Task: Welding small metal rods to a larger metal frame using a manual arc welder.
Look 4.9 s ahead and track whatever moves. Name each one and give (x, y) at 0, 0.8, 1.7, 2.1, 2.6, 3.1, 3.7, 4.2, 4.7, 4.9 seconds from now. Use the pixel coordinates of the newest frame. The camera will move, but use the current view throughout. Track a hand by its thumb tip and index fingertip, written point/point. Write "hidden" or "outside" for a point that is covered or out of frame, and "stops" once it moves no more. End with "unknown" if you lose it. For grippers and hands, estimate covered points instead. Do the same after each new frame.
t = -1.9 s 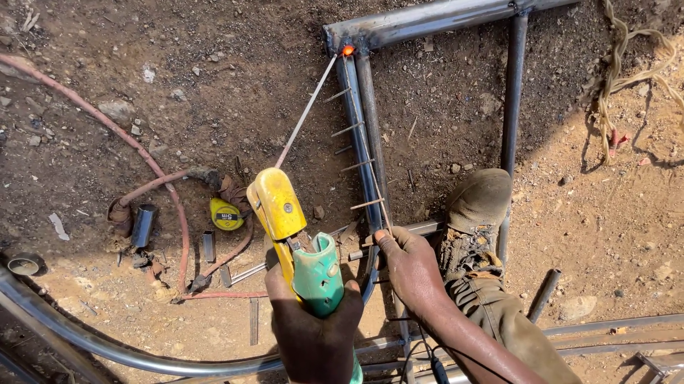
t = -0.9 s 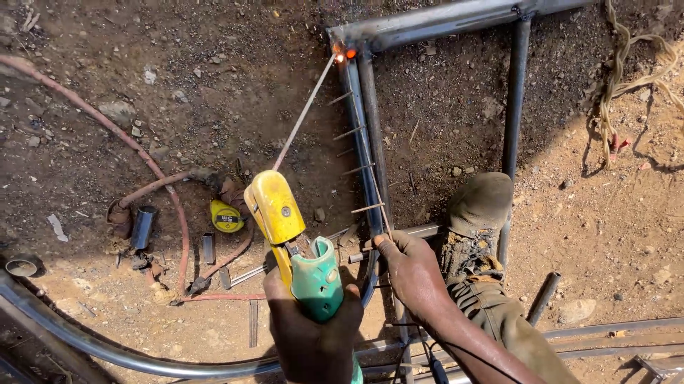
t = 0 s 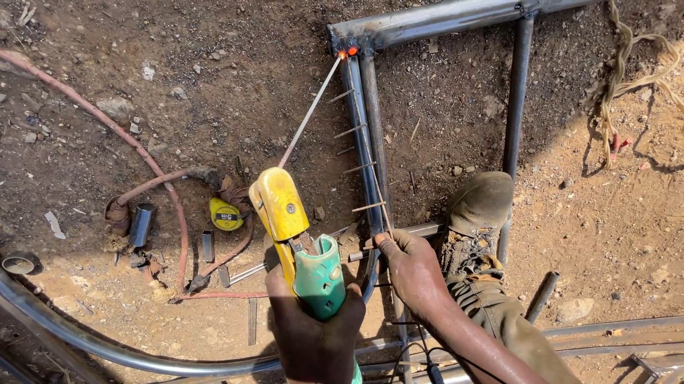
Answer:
left hand: (356, 290)/(287, 249) (357, 287)/(294, 241) (356, 289)/(278, 241) (359, 287)/(279, 239) (355, 289)/(291, 251) (359, 288)/(277, 239) (359, 285)/(282, 236) (356, 284)/(298, 252) stops
right hand: (379, 234)/(369, 243) (379, 234)/(383, 258) (381, 233)/(374, 251) (381, 233)/(377, 256) (382, 234)/(370, 243) (382, 232)/(380, 256) (383, 231)/(378, 253) (381, 231)/(367, 245) (380, 233)/(368, 235) (380, 232)/(373, 255)

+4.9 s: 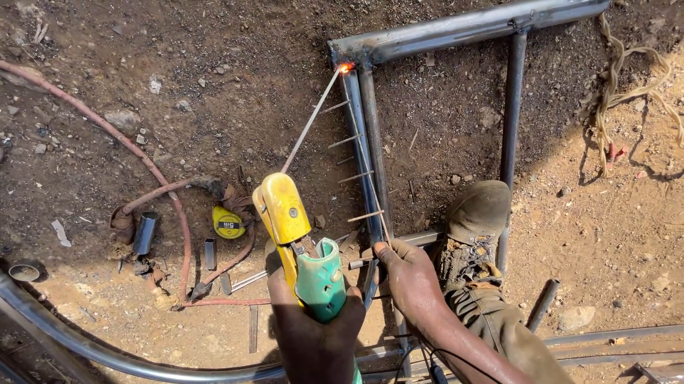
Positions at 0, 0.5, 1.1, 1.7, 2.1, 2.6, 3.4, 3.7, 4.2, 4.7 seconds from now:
left hand: (357, 293)/(303, 257) (356, 293)/(295, 252) (357, 295)/(283, 244) (355, 295)/(288, 245) (356, 292)/(285, 243) (355, 292)/(285, 243) (358, 293)/(303, 260) (356, 293)/(302, 262) (359, 295)/(285, 247) (359, 294)/(282, 245)

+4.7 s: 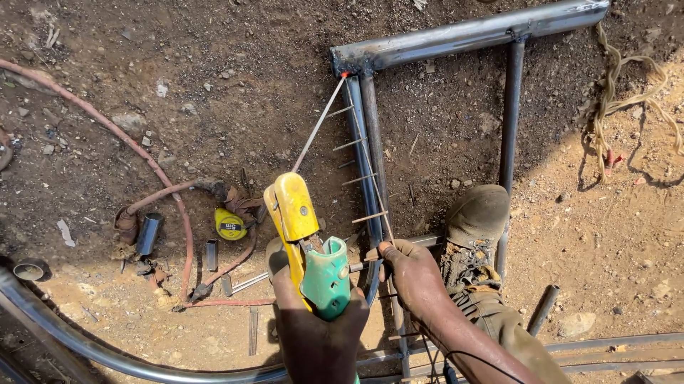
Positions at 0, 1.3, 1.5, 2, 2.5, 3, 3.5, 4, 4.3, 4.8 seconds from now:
yellow and green electrode holder with welding rod: (309, 241) (311, 239) (311, 238) (302, 239) (313, 235) (316, 233) (316, 231) (315, 234) (316, 231) (318, 228)
thin wire mesh strip with short cross rods: (385, 213) (385, 213) (386, 213) (365, 219) stops
left hand: (358, 295)/(283, 246) (358, 291)/(302, 251) (357, 292)/(286, 244) (357, 290)/(304, 257) (359, 291)/(289, 241) (360, 288)/(289, 240) (360, 285)/(292, 237) (362, 288)/(281, 242) (360, 286)/(286, 240) (361, 282)/(288, 235)
right hand: (384, 241)/(372, 262) (385, 243)/(374, 259) (385, 242)/(372, 257) (370, 250)/(370, 273) stops

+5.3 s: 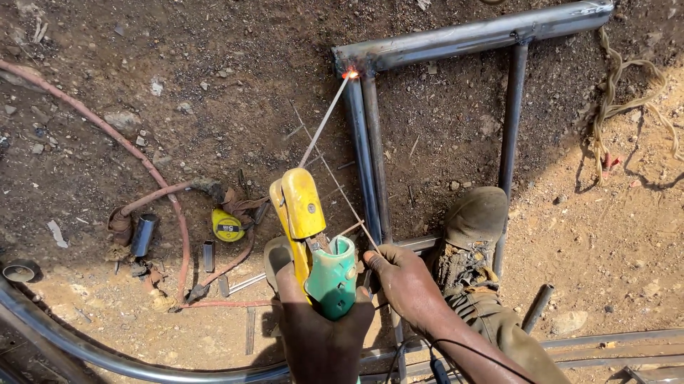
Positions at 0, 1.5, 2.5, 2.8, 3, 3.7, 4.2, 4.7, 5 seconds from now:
thin wire mesh strip with short cross rods: (361, 222) (368, 215) (387, 216) stops
left hand: (365, 296)/(280, 245) (365, 294)/(288, 246) (363, 296)/(293, 248) (365, 298)/(292, 248) (368, 296)/(288, 246) (366, 295)/(294, 247) (370, 295)/(296, 242) (370, 295)/(306, 245) (372, 294)/(319, 250)
right hand: (367, 251)/(370, 275) (370, 245)/(377, 272) (385, 247)/(377, 269) (384, 246)/(373, 265) (385, 244)/(388, 268) (382, 244)/(380, 271) (381, 245)/(380, 273) (383, 245)/(366, 262) (382, 245)/(364, 262)

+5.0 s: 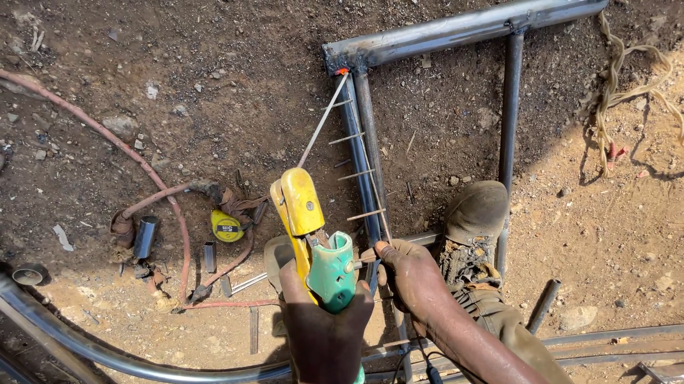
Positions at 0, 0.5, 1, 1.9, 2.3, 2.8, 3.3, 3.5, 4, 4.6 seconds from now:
yellow and green electrode holder with welding rod: (315, 236) (312, 234) (313, 235) (313, 232) (314, 232) (315, 232) (280, 240) (293, 240) (300, 240) (312, 235)
left hand: (367, 291)/(314, 248) (362, 287)/(302, 243) (363, 287)/(296, 239) (363, 285)/(296, 237) (362, 281)/(298, 242) (363, 277)/(311, 248) (351, 287)/(292, 254) (354, 286)/(298, 254) (354, 295)/(275, 245) (361, 287)/(286, 240)
right hand: (379, 241)/(362, 259) (380, 240)/(372, 261) (381, 241)/(369, 261) (381, 241)/(372, 260) (381, 239)/(367, 259) (381, 239)/(370, 258) (387, 228)/(373, 248) (382, 235)/(371, 258) (386, 239)/(375, 263) (388, 236)/(374, 257)

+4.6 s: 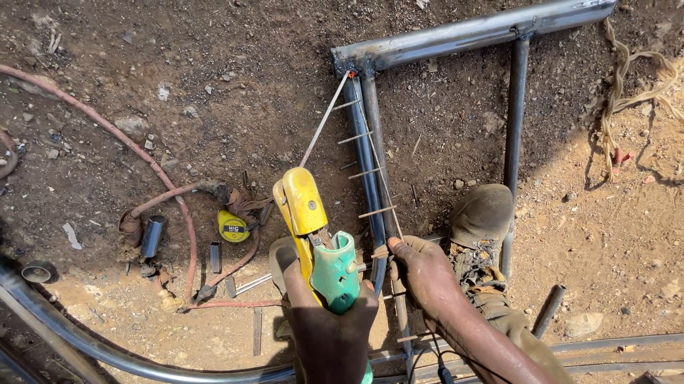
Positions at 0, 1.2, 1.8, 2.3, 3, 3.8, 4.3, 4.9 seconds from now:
yellow and green electrode holder with welding rod: (318, 235) (317, 232) (325, 231) (318, 236) (331, 221) (316, 237) (317, 235) (316, 229)
thin wire mesh strip with short cross rods: (392, 208) (391, 210) (394, 208) (405, 223) (408, 211) (396, 212) (394, 210) (394, 207)
left hand: (367, 287)/(293, 240) (359, 285)/(297, 241) (373, 273)/(331, 261) (361, 289)/(291, 243) (371, 277)/(303, 224) (369, 286)/(298, 241) (369, 284)/(302, 240) (368, 279)/(304, 238)
right hand: (393, 238)/(379, 259) (391, 239)/(377, 258) (393, 235)/(383, 254) (406, 255)/(390, 269) (407, 240)/(391, 248) (399, 243)/(390, 264) (397, 238)/(392, 266) (398, 236)/(385, 249)

